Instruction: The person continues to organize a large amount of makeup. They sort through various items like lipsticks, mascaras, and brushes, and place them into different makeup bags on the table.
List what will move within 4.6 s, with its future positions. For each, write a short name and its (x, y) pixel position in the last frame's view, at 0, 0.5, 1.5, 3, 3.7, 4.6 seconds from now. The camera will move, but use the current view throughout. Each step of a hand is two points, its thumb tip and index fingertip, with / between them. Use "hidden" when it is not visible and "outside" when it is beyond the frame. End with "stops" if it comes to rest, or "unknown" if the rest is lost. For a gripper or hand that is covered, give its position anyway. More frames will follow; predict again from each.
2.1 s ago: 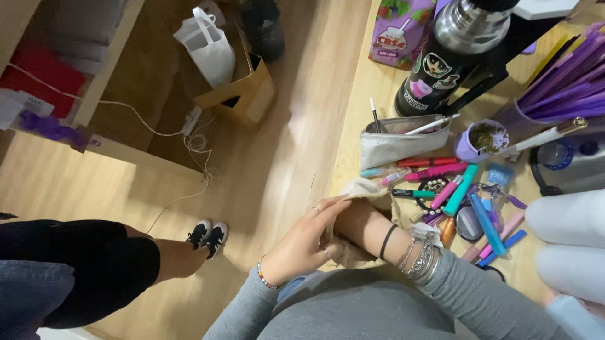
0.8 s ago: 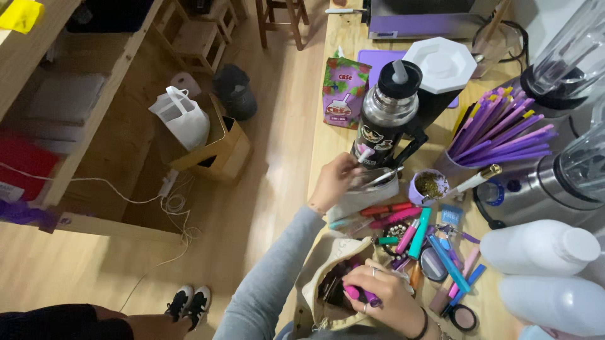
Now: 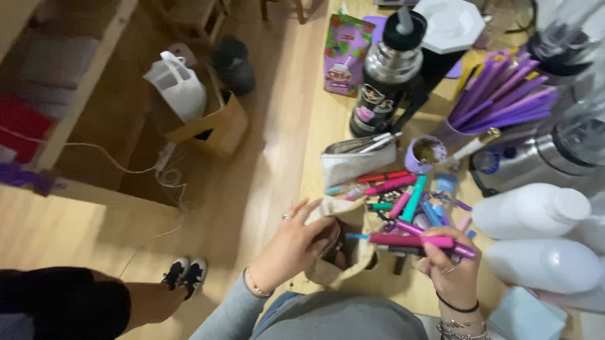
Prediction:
bunch of pink, purple and black mascaras: (421, 242) (448, 228) (453, 198) (451, 204) stops
thin blue makeup pencil: (457, 241) (457, 241) (457, 241) (352, 137) hidden hidden
long black makeup brush: hidden hidden hidden hidden (331, 235) (364, 220)
left hand: (327, 241)/(334, 224) (321, 242)/(329, 209) (306, 240)/(316, 219) (300, 251)/(306, 216) (301, 261)/(310, 214) (304, 253)/(310, 215)
right hand: (425, 244)/(428, 237) (438, 234)/(436, 226) (456, 214)/(461, 215) (371, 134)/(372, 140) (371, 252)/(351, 243) (366, 218)/(366, 216)

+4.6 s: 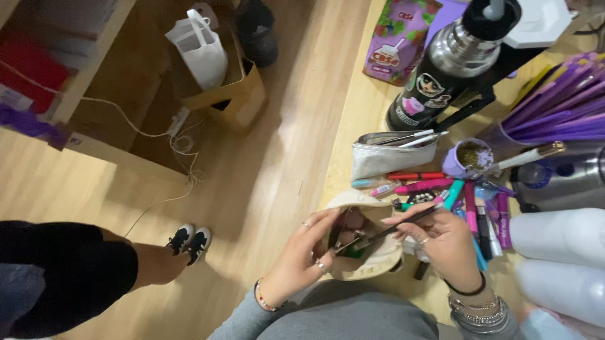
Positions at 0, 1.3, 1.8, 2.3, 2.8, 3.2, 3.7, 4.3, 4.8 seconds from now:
long black makeup brush: (397, 225) (473, 178) stops
pink makeup sponge and metal eyelash curler: (354, 223) hidden (458, 261) (514, 285) (514, 277) stops
left hand: (328, 251)/(340, 212) (331, 271)/(350, 224) (327, 271)/(346, 223) (340, 251)/(355, 223) (332, 265)/(353, 225) (329, 271)/(350, 227) (321, 259)/(339, 219) (316, 248)/(330, 208) (315, 250)/(330, 207)
right hand: (400, 223)/(398, 221) (351, 232)/(347, 229) (462, 269)/(460, 256) (512, 290)/(517, 291) (460, 277)/(446, 269) (356, 246)/(350, 238) (341, 245)/(334, 234) (340, 254)/(316, 232) (347, 225)/(334, 205)

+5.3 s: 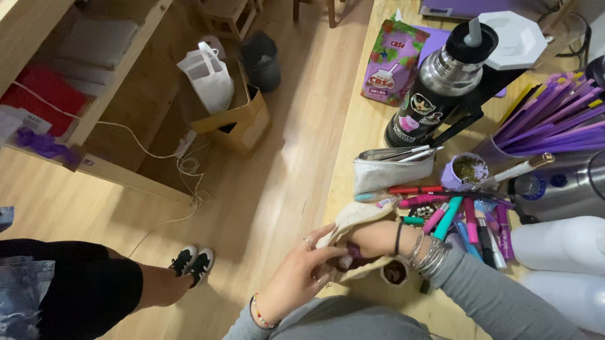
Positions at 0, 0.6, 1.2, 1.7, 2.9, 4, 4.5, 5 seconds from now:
cream fabric makeup bag: (357, 241) (362, 232) (367, 224) (379, 216) (395, 226) (366, 243) stops
bunch of lip glosses and magenta tube: (348, 257) (359, 246) (372, 241) (392, 211) (485, 230) (476, 212) stops
left hand: (324, 270)/(348, 253) (345, 254)/(343, 218) (358, 243)/(356, 210) (367, 232)/(362, 200) (369, 241)/(372, 201) (340, 276)/(359, 236) (337, 281)/(348, 237) (338, 277)/(358, 234)
right hand: (347, 254)/(349, 254) (368, 242)/(352, 239) (363, 229)/(358, 226) (371, 205)/(371, 193) (498, 211)/(516, 212) (414, 293)/(389, 276) (361, 245)/(353, 231) (352, 261)/(347, 238)

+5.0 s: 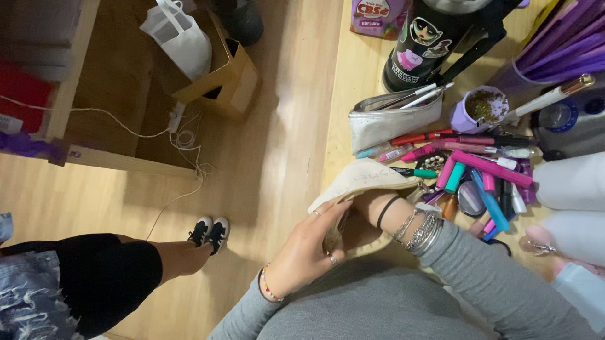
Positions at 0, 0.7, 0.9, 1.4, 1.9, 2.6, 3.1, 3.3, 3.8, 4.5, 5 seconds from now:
pink and silver mascara tube: hidden hidden hidden hidden (467, 177) (425, 160) (418, 176) stops
round mauve eyeshadow pot: hidden hidden hidden (387, 185) hidden hidden (471, 170) stops
small pink and blue brush: hidden hidden hidden hidden (362, 213) (362, 213) (372, 216) (377, 217) (387, 219) (409, 225) (391, 105)
left hand: (336, 251)/(352, 204) (341, 239)/(352, 196) (339, 236)/(352, 195) (330, 234)/(342, 196) (326, 233)/(339, 203) (338, 254)/(349, 217) (343, 256)/(348, 212) (344, 249)/(349, 208) (339, 243)/(344, 207) (369, 226)/(378, 205) (368, 113)/(365, 113)
right hand: (356, 221)/(348, 198) (340, 221)/(341, 209) (338, 215)/(337, 207) (370, 213)/(368, 213) (484, 201)/(495, 192) (441, 178)/(448, 155) (379, 232)/(378, 233) (382, 225)/(384, 225) (429, 226)/(412, 211) (452, 233)/(444, 222) (487, 195)/(489, 194)

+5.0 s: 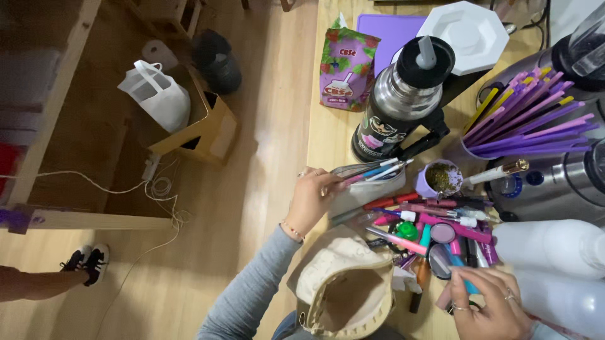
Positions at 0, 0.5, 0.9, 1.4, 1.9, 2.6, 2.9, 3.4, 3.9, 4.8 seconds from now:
cream fabric makeup bag: (344, 285) (344, 285) (344, 285) (344, 285) (337, 283) (336, 304) (339, 309) stops
long black makeup brush: hidden hidden hidden hidden hidden (459, 192) (446, 186) (451, 183) (444, 213) outside
left hand: (343, 184)/(341, 182) (352, 182)/(353, 171) (344, 224)/(343, 213) (323, 312)/(331, 303) (300, 306)/(315, 272) (310, 329)/(313, 303) (298, 337)/(298, 308) (291, 333)/(284, 304) outside/(284, 315) (338, 319)/(340, 314)
right hand: (458, 270)/(460, 269) (490, 294)/(491, 295) (499, 320)/(496, 305) (540, 338)/(529, 324) (485, 316)/(484, 309) (462, 189)/(458, 186) (460, 188)/(461, 180) (444, 188)/(446, 182) (442, 183)/(444, 173) outside

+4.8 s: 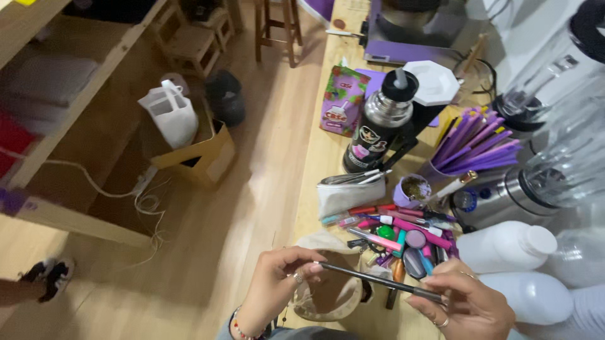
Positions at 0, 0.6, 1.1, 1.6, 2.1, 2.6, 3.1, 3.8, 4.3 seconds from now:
cream fabric makeup bag: (327, 279) (327, 279) (327, 279) (327, 279) (323, 278) (315, 281) (323, 279) (330, 265) (330, 265)
long black makeup brush: (380, 281) (363, 278) (358, 178) (349, 182) hidden hidden hidden hidden hidden
pink and silver mascara tube: (374, 239) (374, 239) (374, 239) (374, 239) (374, 239) (374, 239) (379, 239) (392, 300) (382, 324)
left hand: (321, 267)/(323, 265) (331, 265)/(341, 257) (347, 182)/(344, 180) (332, 183)/(328, 187) (295, 292)/(309, 254) (297, 294)/(306, 263) (302, 281)/(310, 270) (346, 296)/(349, 268) (364, 331)/(362, 315)
right hand: (409, 299)/(426, 277) (371, 286)/(385, 274) unknown

